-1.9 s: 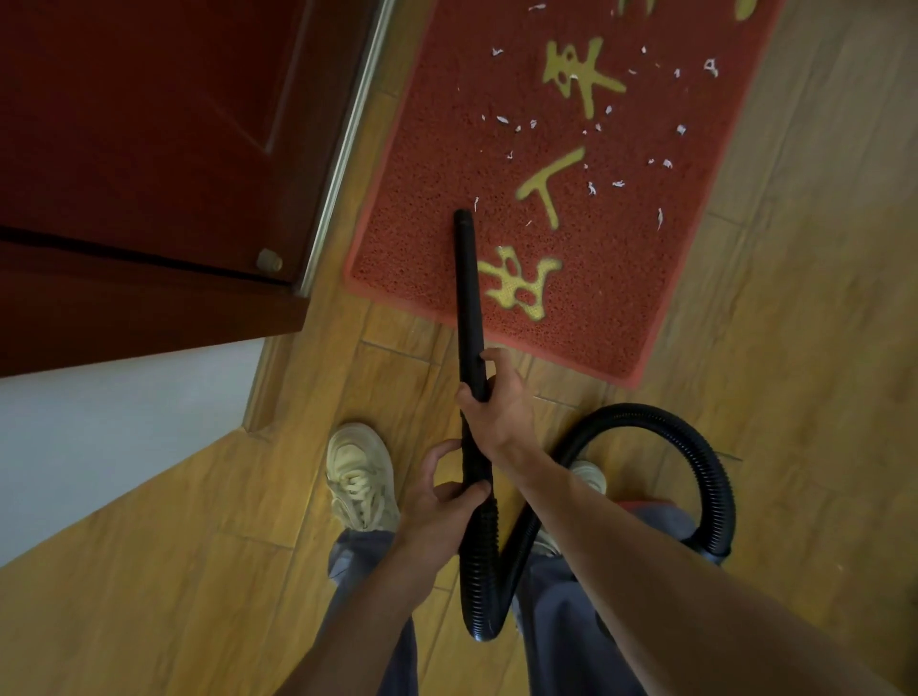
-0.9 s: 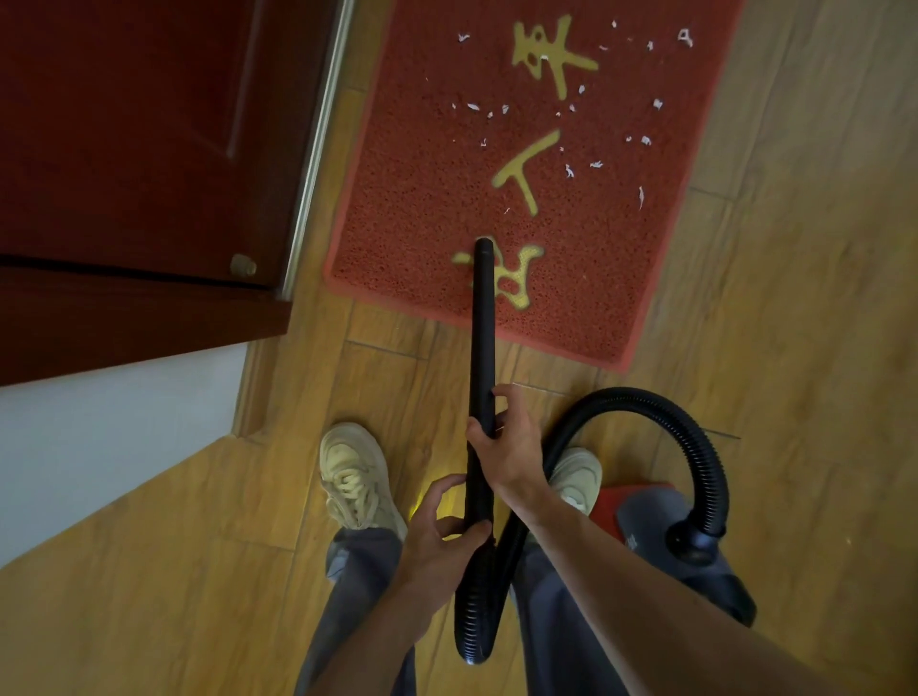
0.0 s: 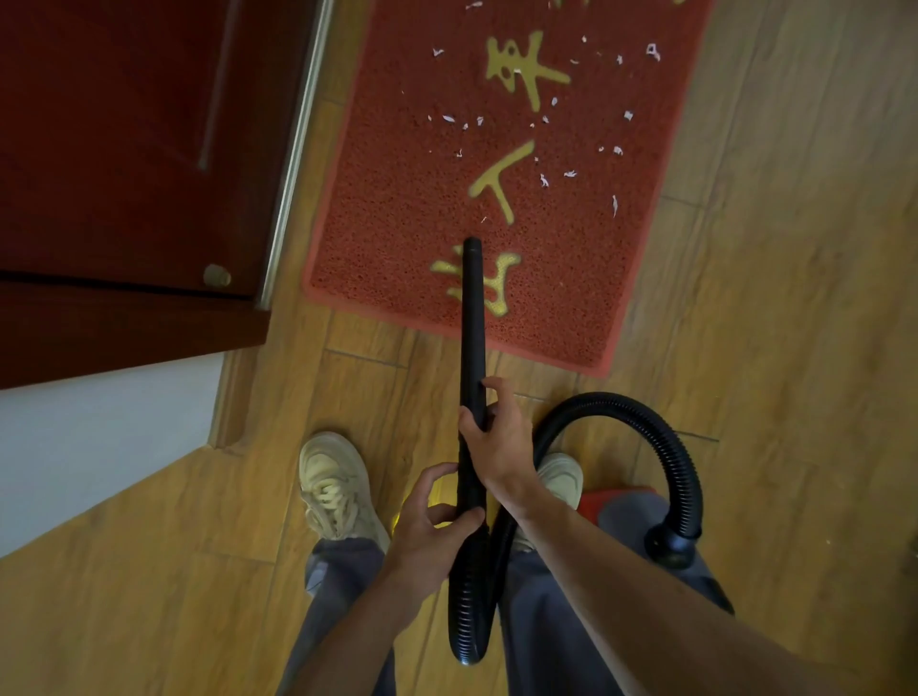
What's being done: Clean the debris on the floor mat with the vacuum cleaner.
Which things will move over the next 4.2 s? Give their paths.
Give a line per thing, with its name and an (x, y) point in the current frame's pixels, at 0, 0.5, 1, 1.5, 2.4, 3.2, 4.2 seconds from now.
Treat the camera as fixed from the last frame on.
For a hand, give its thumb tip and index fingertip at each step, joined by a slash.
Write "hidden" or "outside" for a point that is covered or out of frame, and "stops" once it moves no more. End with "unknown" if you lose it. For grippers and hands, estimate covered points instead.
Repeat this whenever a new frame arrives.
black vacuum wand with ribbed hose: (473, 380) (489, 367) (512, 349) (536, 327) (566, 296) (544, 264) (582, 286)
left hand: (485, 512)/(470, 468) (500, 496)/(486, 451) (524, 481)/(508, 434) (558, 446)/(539, 406) (582, 415)/(567, 374) (538, 384)/(537, 345) (549, 392)/(549, 356)
right hand: (465, 407)/(478, 381) (478, 392)/(492, 364) (500, 376)/(509, 352) (526, 351)/(536, 331) (550, 317)/(560, 303) (525, 291)/(543, 279) (563, 309)/(583, 304)

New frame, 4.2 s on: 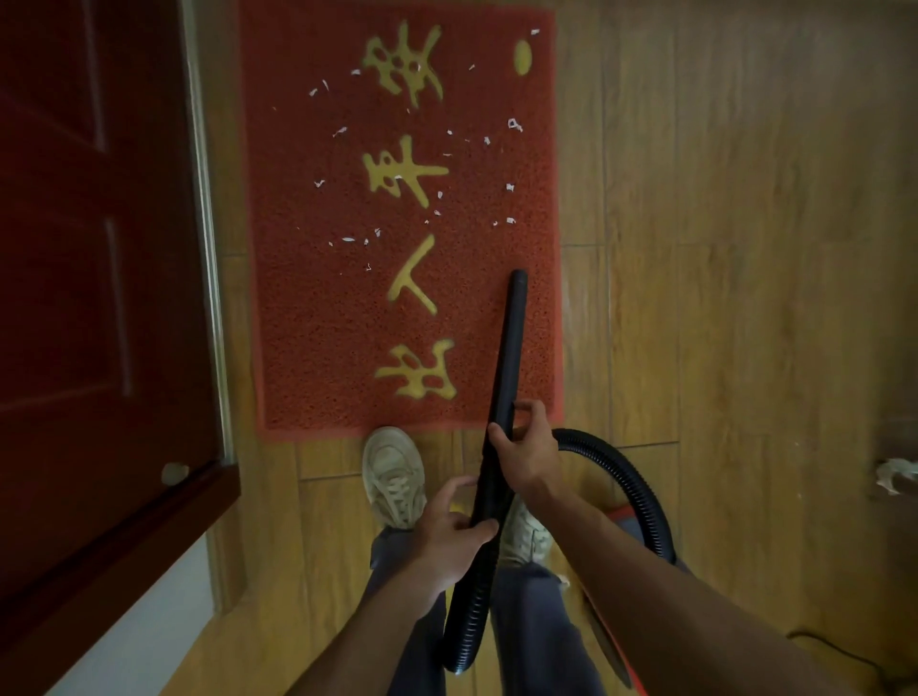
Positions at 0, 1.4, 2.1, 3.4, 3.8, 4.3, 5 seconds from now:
black vacuum wand with ribbed hose: (503, 402) (526, 347) (536, 314) (494, 336) (481, 346) (480, 346) (474, 321)
left hand: (497, 525)/(491, 484) (555, 461)/(539, 426) (557, 428)/(546, 391) (534, 446)/(508, 402) (516, 456)/(498, 410) (514, 455)/(494, 409) (501, 432)/(485, 388)
right hand: (494, 420)/(511, 407) (521, 373)/(530, 358) (531, 342)/(541, 326) (491, 361)/(500, 344) (477, 372)/(488, 354) (475, 372)/(485, 348) (474, 348)/(479, 316)

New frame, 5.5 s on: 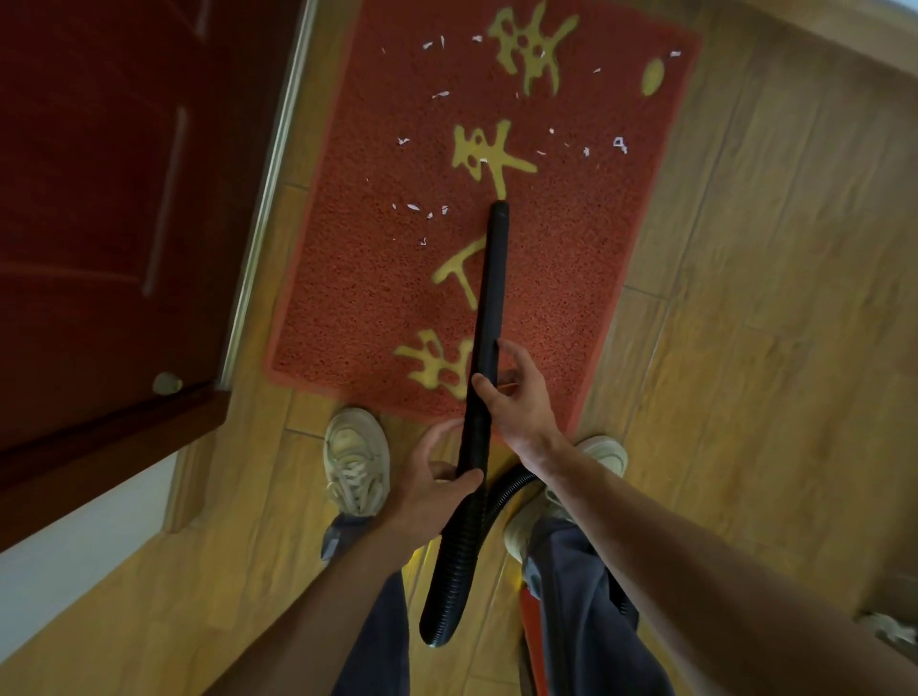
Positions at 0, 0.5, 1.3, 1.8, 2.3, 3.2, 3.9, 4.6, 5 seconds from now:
black vacuum wand with ribbed hose: (486, 347) (451, 361) (444, 396) (442, 415) (423, 407) (397, 365) (426, 364) (375, 317) (379, 305)
left hand: (483, 471)/(478, 418) (460, 489)/(450, 437) (460, 529)/(444, 478) (465, 551)/(447, 498) (450, 542)/(430, 493) (424, 495)/(408, 449) (446, 493)/(429, 447) (393, 446)/(382, 405) (399, 432)/(382, 391)
right hand: (478, 376)/(494, 342) (446, 390)/(463, 350) (441, 426)/(452, 386) (444, 444)/(454, 404) (426, 438)/(436, 394) (400, 397)/(415, 351) (426, 395)/(438, 356) (362, 350)/(383, 306) (369, 336)/(391, 296)

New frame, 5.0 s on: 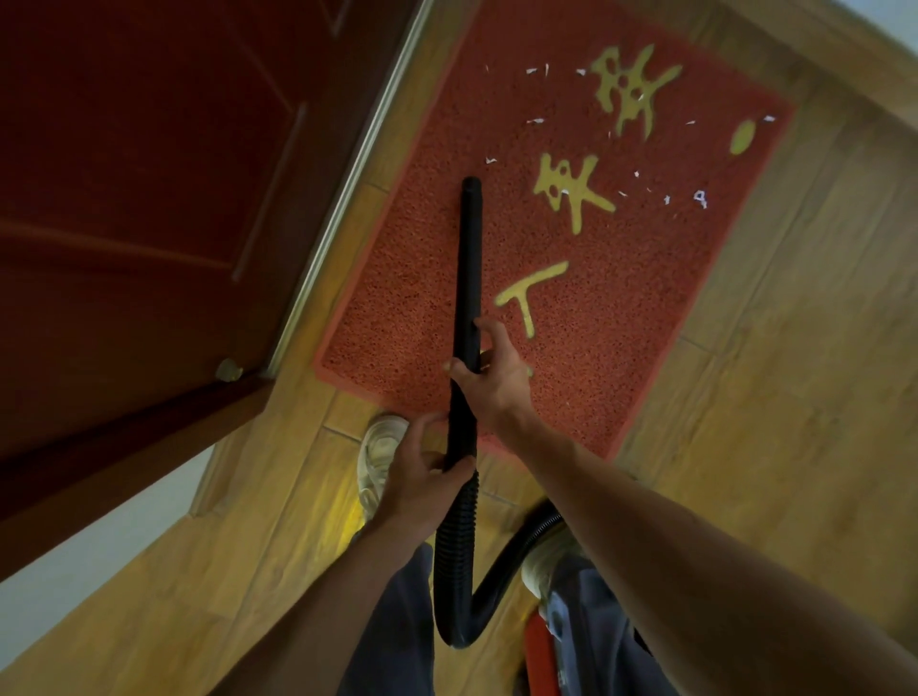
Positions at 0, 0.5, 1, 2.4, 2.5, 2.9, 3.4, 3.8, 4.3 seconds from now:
black vacuum wand with ribbed hose: (466, 330) (478, 322) (508, 332) (615, 308) (621, 316) (621, 333) (641, 310) (650, 323) (672, 318)
left hand: (473, 462)/(460, 417) (480, 452)/(471, 408) (504, 460)/(499, 416) (581, 432)/(585, 386) (597, 442)/(591, 399) (610, 450)/(598, 411) (634, 431)/(620, 390) (633, 439)/(637, 394) (652, 438)/(653, 390)
right hand: (448, 358)/(474, 321) (469, 354)/(487, 318) (499, 363)/(517, 324) (593, 339)/(616, 309) (601, 349)/(621, 319) (602, 359)/(617, 335) (622, 341)/(636, 313) (630, 350)/(645, 325) (646, 350)/(665, 320)

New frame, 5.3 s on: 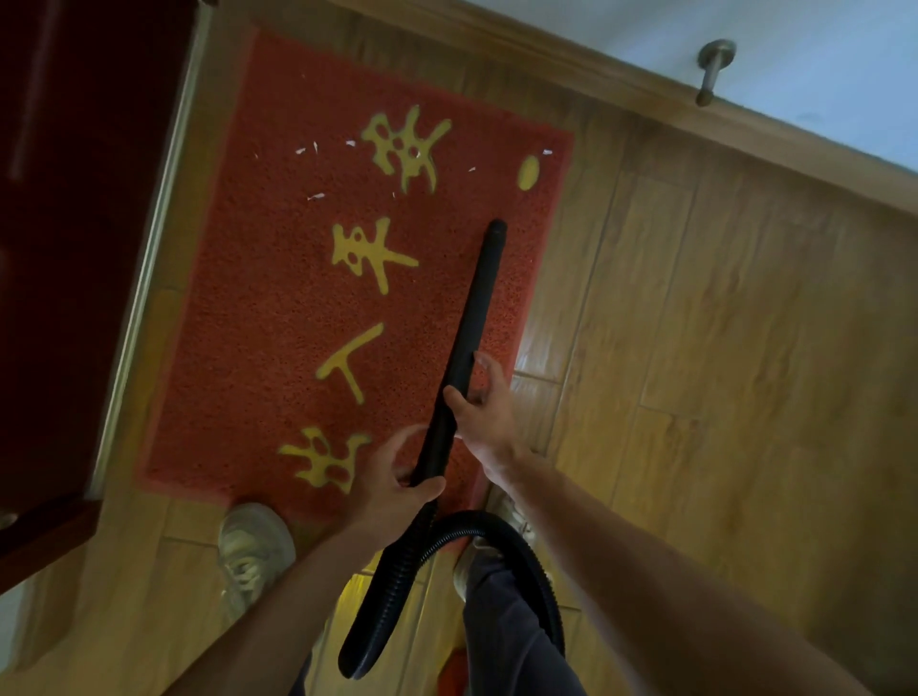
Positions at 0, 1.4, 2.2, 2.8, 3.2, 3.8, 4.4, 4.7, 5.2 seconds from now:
black vacuum wand with ribbed hose: (460, 362) (509, 308) (518, 290) (474, 300) (448, 302) (411, 296) (395, 286) (390, 307) (378, 337)
left hand: (446, 480)/(437, 426) (497, 424)/(485, 374) (515, 400)/(502, 354) (475, 411)/(462, 364) (451, 416)/(438, 368) (418, 414)/(403, 369) (406, 399)/(389, 359) (400, 421)/(383, 378) (388, 458)/(371, 413)
right hand: (448, 389)/(469, 355) (497, 338)/(515, 304) (504, 320)/(522, 288) (456, 326)/(476, 289) (437, 330)/(456, 294) (404, 326)/(422, 287) (389, 315)/(410, 275) (386, 336)/(404, 297) (374, 368)/(389, 328)

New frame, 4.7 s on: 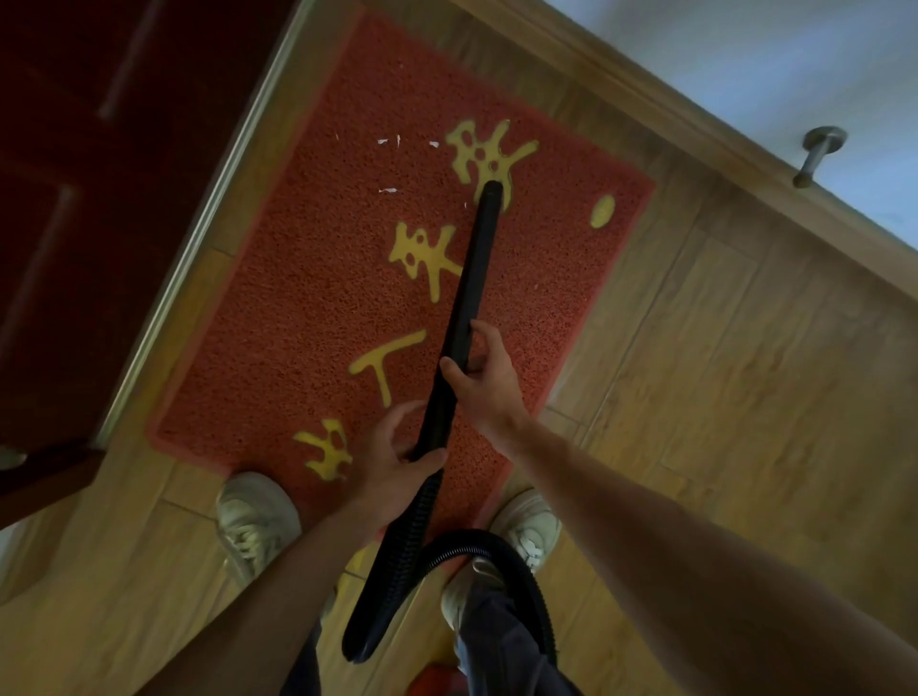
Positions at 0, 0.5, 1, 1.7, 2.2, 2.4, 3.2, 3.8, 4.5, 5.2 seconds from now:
black vacuum wand with ribbed hose: (459, 330) (440, 357) (404, 354) (356, 348) (318, 314) (314, 311) (300, 291) (325, 271) (362, 280) (352, 290)
left hand: (449, 451)/(438, 401) (429, 485)/(419, 434) (404, 483)/(390, 435) (367, 480)/(347, 434) (339, 438)/(319, 406) (329, 428)/(305, 393) (320, 406)/(304, 373) (330, 387)/(322, 353) (358, 400)/(351, 364) (355, 410)/(342, 372)
right hand: (447, 358)/(470, 320) (429, 388)/(450, 349) (395, 387)/(416, 347) (349, 385)/(372, 336) (313, 351)/(333, 303) (310, 345)/(330, 300) (293, 325)/(317, 277) (319, 301)/(348, 264) (349, 310)/(383, 277) (343, 320)/(370, 282)

